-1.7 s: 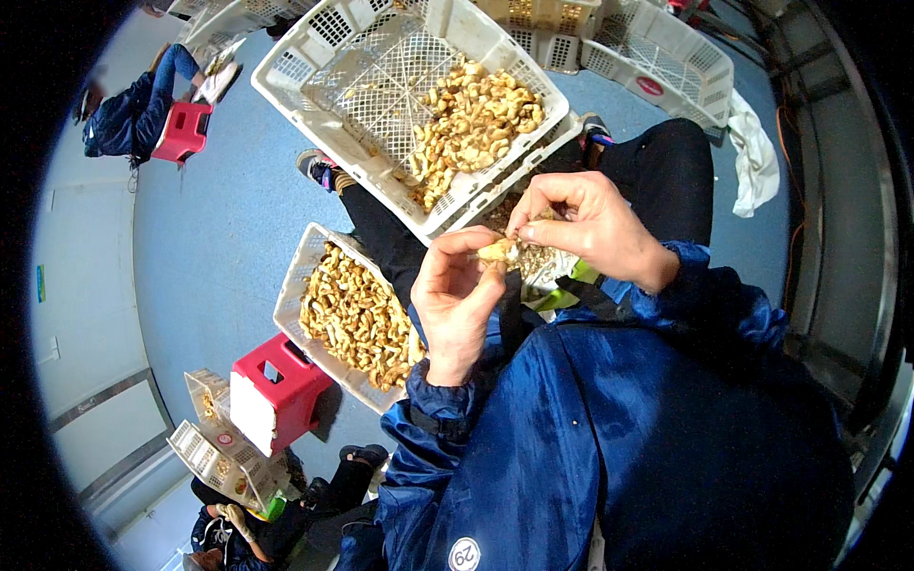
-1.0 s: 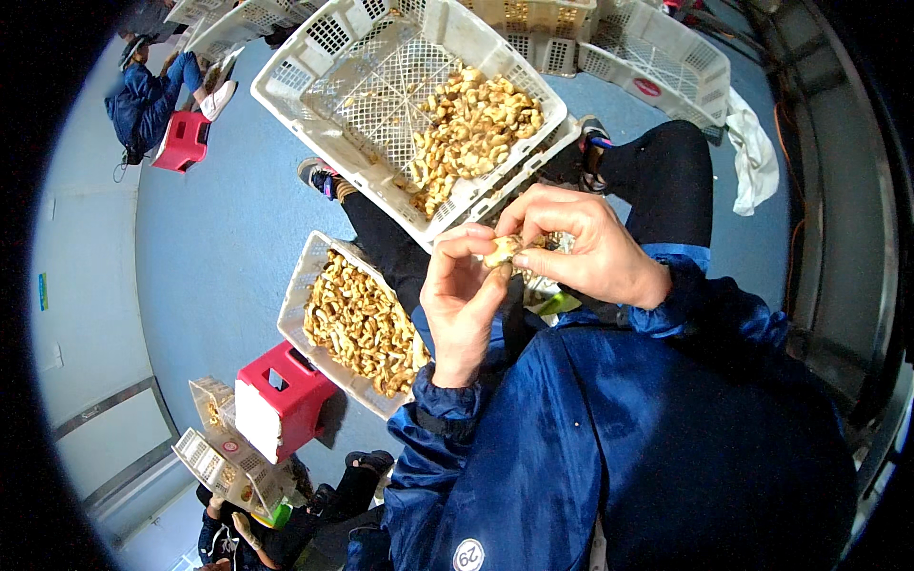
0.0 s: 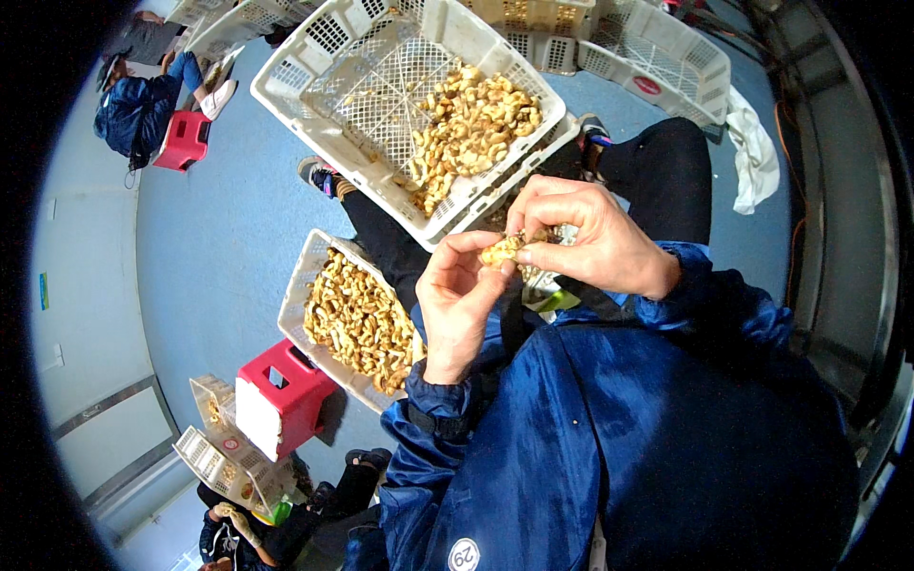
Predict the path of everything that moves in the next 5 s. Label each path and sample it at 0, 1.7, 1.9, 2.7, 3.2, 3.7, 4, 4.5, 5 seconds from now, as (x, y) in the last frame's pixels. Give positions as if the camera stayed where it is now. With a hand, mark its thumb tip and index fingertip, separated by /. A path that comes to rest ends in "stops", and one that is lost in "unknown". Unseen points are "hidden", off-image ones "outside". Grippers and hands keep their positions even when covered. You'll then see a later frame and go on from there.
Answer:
small metal knife: (526, 244) (512, 222) (513, 222) (514, 229) (512, 231) (530, 233) (532, 240) (531, 240) (533, 232)
pale yellow mushroom: (501, 251) (491, 236) (494, 234) (491, 240) (478, 226) (497, 233) (502, 247) stops
left hand: (507, 263)/(492, 236) (485, 241)/(487, 228) (490, 241)/(491, 227) (487, 246)/(484, 232) (466, 239)/(464, 212) (497, 248)/(491, 219) (507, 262)/(501, 233) (515, 258)/(506, 231) (515, 259)/(500, 238)
right hand: (528, 246)/(536, 244) (524, 222)/(533, 220) (520, 229)/(529, 225) (521, 234)/(533, 226) (527, 236)/(535, 224) (539, 240)/(554, 238) (540, 250)/(546, 239) (542, 249)/(545, 238) (543, 231)/(552, 233)

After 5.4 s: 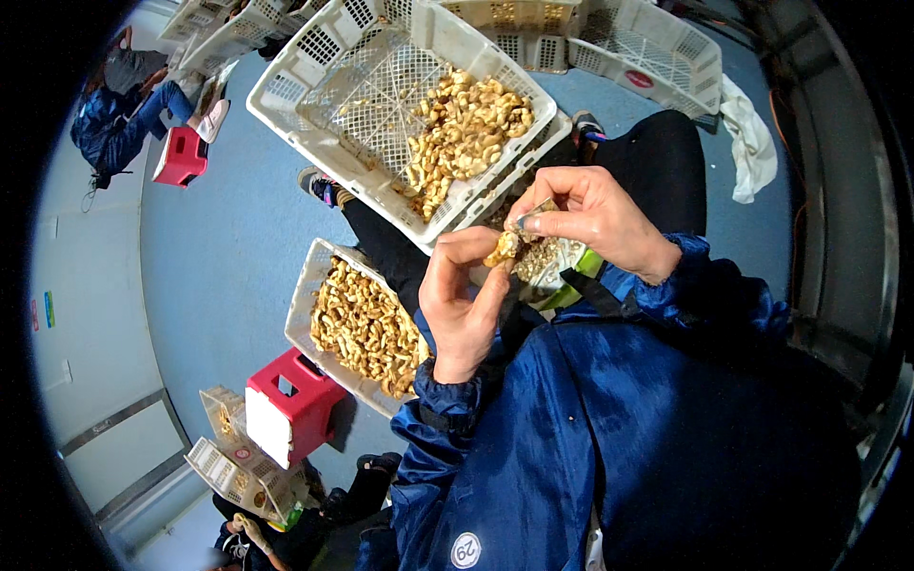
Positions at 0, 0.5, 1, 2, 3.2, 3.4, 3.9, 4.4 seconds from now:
small metal knife: (526, 220) (532, 230) (524, 231) (540, 204) (558, 199) (550, 200) (517, 152) (523, 213)
long tan mushroom: hidden hidden hidden hidden (433, 131) (415, 139) (471, 165) (491, 241)
left hand: (505, 263)/(492, 249) (504, 264)/(501, 254) (495, 260)/(488, 235) (318, 309)/(296, 295) (445, 132)/(446, 123) (396, 124)/(414, 122) (463, 174)/(468, 155) (497, 256)/(487, 226)
right hand: (527, 224)/(530, 226) (534, 238)/(544, 239) (535, 244)/(542, 241) (549, 209)/(562, 205) (557, 204)/(559, 201) (556, 203)/(556, 200) (529, 157)/(532, 151) (528, 212)/(527, 210)

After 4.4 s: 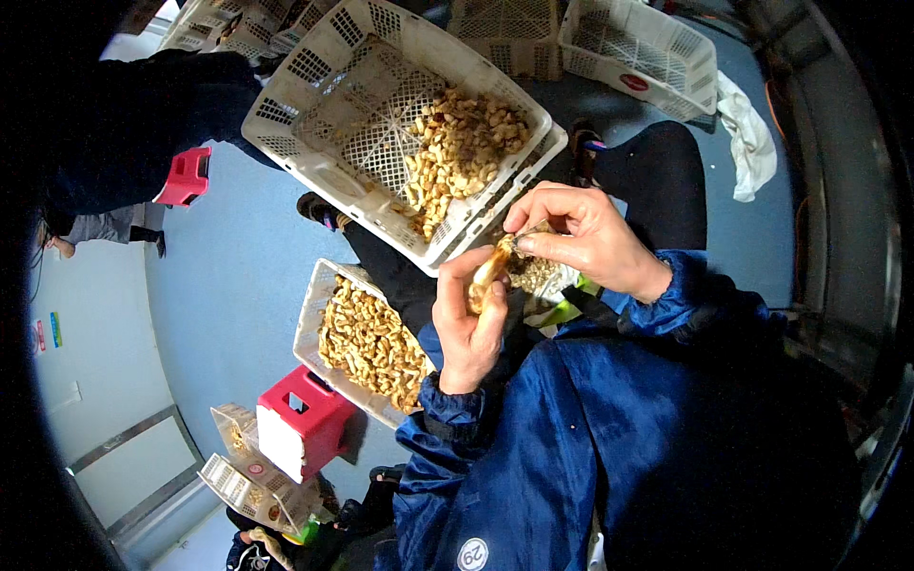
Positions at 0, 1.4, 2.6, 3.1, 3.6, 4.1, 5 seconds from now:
small metal knife: (520, 241) (517, 249) (525, 261) (539, 266) (508, 268) (501, 273) (500, 269)
stubby yellow mushroom: hidden hidden hidden hidden (459, 290) (474, 272) (486, 270)
left hand: (496, 283)/(486, 253) (489, 292)/(482, 276) (328, 358)/(340, 338) (376, 345)/(385, 335) (457, 300)/(466, 265) (488, 283)/(473, 249) (489, 286)/(501, 271)
right hand: (525, 241)/(524, 238) (520, 251)/(528, 254) (528, 264)/(548, 259) (530, 273)/(548, 264) (513, 270)/(515, 265) stops

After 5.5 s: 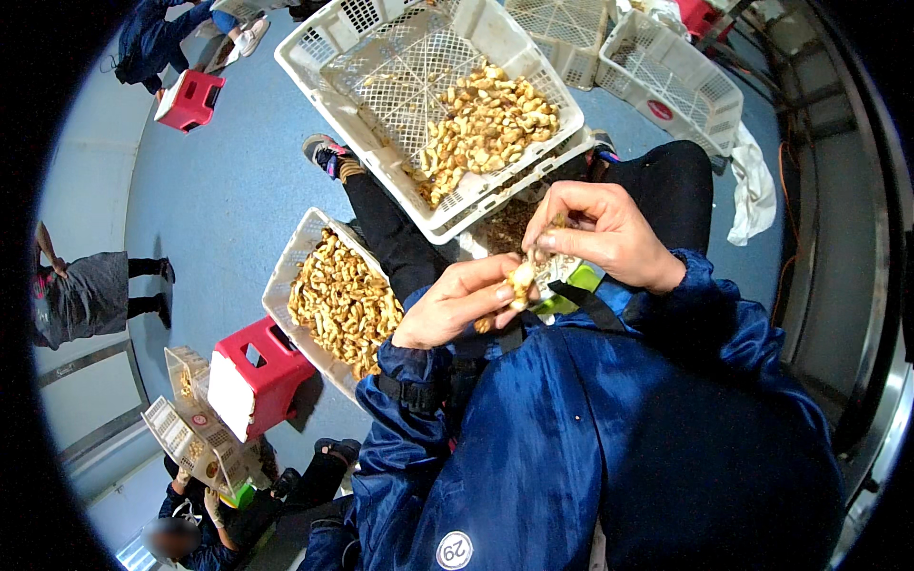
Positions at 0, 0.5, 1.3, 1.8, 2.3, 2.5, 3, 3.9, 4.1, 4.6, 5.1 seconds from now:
slender golden mushroom: hidden (421, 273) (495, 250) (491, 246) (495, 250) (498, 250) (519, 246) (502, 252) (508, 250) (487, 265) hidden
left hand: (511, 290)/(529, 296) (401, 285)/(411, 256) (492, 253)/(500, 228) (508, 250)/(499, 231) (515, 258)/(505, 243) (514, 259)/(506, 246) (508, 252)/(515, 239) (512, 259)/(503, 246) (514, 261)/(506, 248) (497, 272)/(488, 257) (365, 323)/(364, 298)
right hand: (546, 237)/(541, 237) (545, 240)/(548, 236) (533, 247)/(535, 237) (533, 244)/(539, 237) (534, 230)/(534, 230) (538, 224)/(552, 233) (546, 239)/(545, 231) (537, 242)/(543, 237) (539, 237)/(550, 240) (534, 238)/(532, 236) (558, 234)/(568, 225)

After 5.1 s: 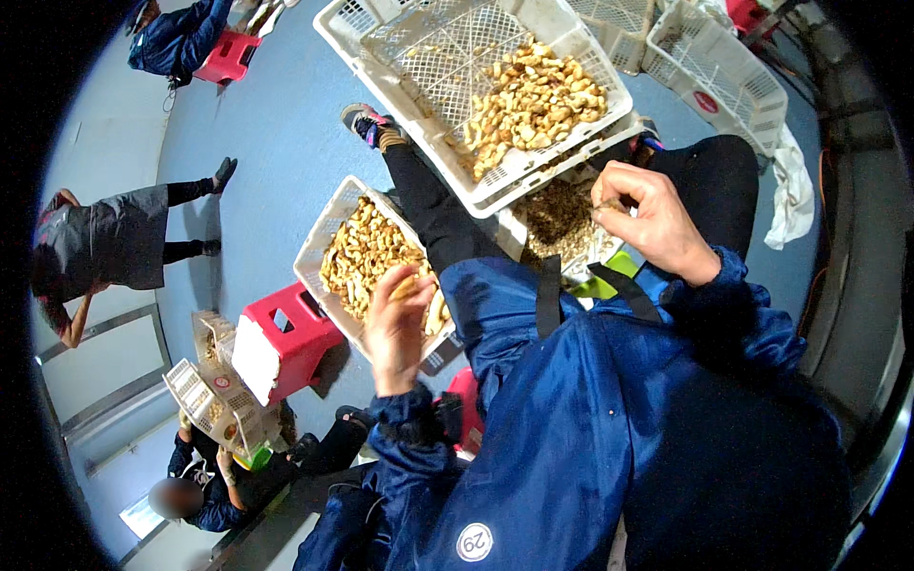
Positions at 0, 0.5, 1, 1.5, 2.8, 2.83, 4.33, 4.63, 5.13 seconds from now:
small metal knife: (600, 207) (602, 208) (583, 225) (585, 220) (589, 216) (590, 215) (608, 181) (626, 166) (638, 146)
left hand: (399, 295)/(400, 270) (549, 221)/(570, 203) (572, 237)/(572, 226) (570, 237)/(562, 221) (570, 240)/(565, 225) (571, 239)/(565, 225) (413, 203)/(412, 198) (514, 130)/(513, 122) (522, 108)/(527, 100)
right hand: (604, 217)/(614, 209) (612, 216)/(611, 200) (591, 231)/(604, 228) (590, 224)/(591, 217) (592, 225)/(609, 227) (593, 224)/(606, 225) (614, 189)/(618, 181) (627, 174)/(630, 165) (635, 153)/(642, 146)

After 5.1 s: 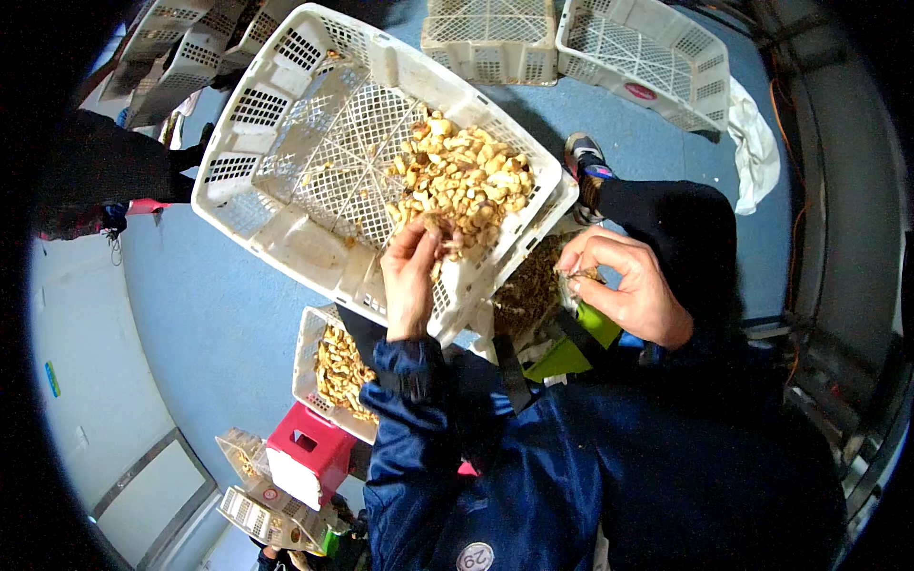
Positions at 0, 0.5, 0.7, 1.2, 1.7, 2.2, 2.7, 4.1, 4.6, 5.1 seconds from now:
small metal knife: (574, 276) (536, 393) (542, 393) (539, 385) (541, 406) (537, 404) (538, 389) (556, 302) (561, 292) (565, 290)
small tan mushroom: (434, 226) (518, 375) (523, 386) (525, 393) (525, 395) (519, 390) (517, 401) hidden hidden hidden
left hand: (437, 233)/(441, 217) (523, 387)/(520, 355) (526, 401)/(524, 371) (526, 402)/(518, 382) (513, 401)/(515, 381) (513, 400)/(509, 384) (521, 408)/(509, 399) (420, 258)/(407, 255) (418, 195)/(395, 197) (523, 189)/(523, 163)
right hand: (572, 285)/(579, 276) (542, 395)/(545, 389) (546, 399)/(548, 392) (543, 389)/(547, 388) (544, 410)/(560, 405) (540, 405)/(546, 404) (539, 393)/(554, 396) (559, 310)/(569, 302) (561, 298)/(573, 292) (565, 296)/(580, 291)

